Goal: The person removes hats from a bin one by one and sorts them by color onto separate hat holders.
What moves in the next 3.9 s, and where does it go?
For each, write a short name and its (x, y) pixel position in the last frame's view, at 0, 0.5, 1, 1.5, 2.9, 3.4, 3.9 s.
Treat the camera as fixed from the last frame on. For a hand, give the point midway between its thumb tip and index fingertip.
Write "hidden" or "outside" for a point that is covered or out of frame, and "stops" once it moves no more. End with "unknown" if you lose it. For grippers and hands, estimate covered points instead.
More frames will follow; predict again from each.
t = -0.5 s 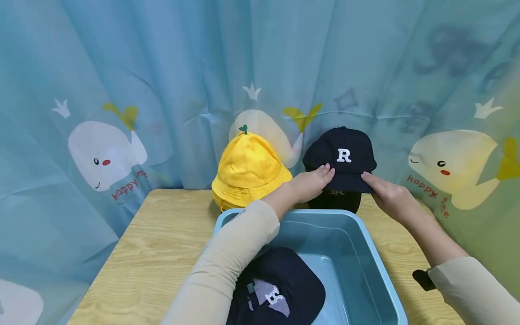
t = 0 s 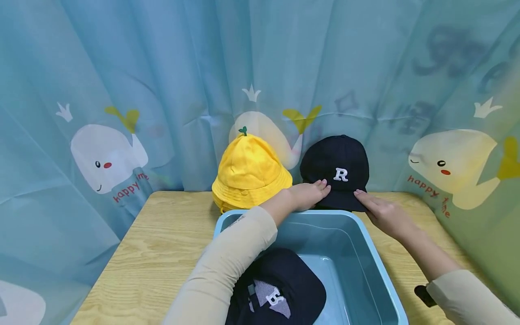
left hand: (324, 195) (311, 193) (291, 189) (266, 195) outside outside outside
right hand: (361, 202) (363, 203) (367, 198) (342, 192) (231, 223) (229, 257) (239, 272)

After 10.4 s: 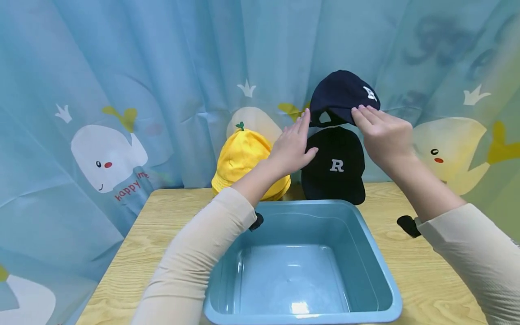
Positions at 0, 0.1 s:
left hand: (314, 130) (324, 133)

